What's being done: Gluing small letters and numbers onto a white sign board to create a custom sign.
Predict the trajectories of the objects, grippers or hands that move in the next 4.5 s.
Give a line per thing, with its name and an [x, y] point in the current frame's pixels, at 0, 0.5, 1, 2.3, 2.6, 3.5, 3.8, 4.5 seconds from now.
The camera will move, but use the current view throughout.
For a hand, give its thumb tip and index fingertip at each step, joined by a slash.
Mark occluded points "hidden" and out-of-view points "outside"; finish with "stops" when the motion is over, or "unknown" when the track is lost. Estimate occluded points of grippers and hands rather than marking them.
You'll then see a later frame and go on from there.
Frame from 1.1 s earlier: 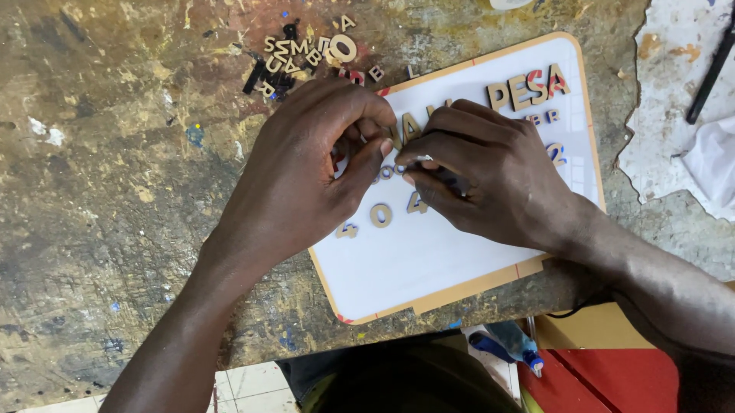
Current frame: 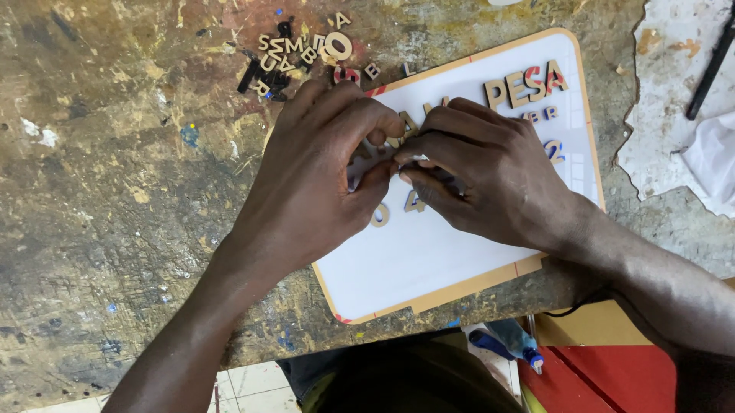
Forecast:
small blue and tan letter: [395, 168] [401, 166] [407, 167] [425, 151] [429, 152] [434, 155] [437, 155] [444, 163]
left hand: [384, 161]/[389, 140] [385, 164]/[390, 132] [385, 170]/[393, 115] [420, 155]/[422, 144] [421, 151]/[422, 148] [426, 160]/[436, 140] [425, 156]/[439, 151] [430, 171]/[438, 163]
right hand: [401, 164]/[398, 158] [411, 158]/[413, 164] [432, 164]/[412, 158] [432, 163]/[428, 148] [437, 158]/[432, 147] [441, 162]/[451, 142] [443, 158]/[449, 141] [445, 168]/[446, 154]

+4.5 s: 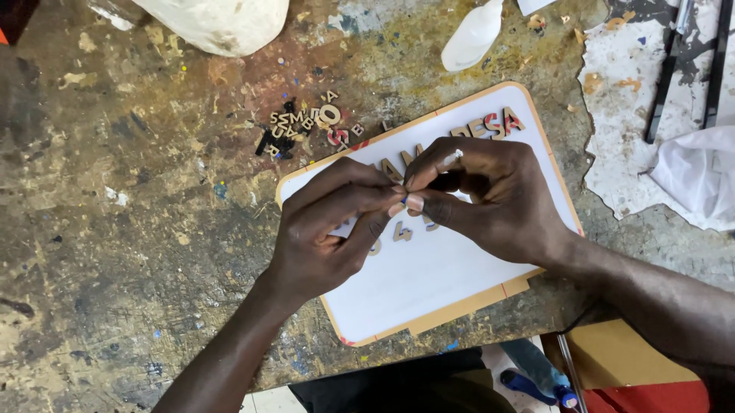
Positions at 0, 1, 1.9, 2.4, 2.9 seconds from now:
small blue and tan letter: [405, 198] [408, 208] [411, 214] [408, 212] [405, 207]
right hand: [408, 202]/[409, 191] [412, 213]/[415, 204] [411, 214]/[419, 206] [412, 212]/[416, 206] [411, 211]/[413, 199]

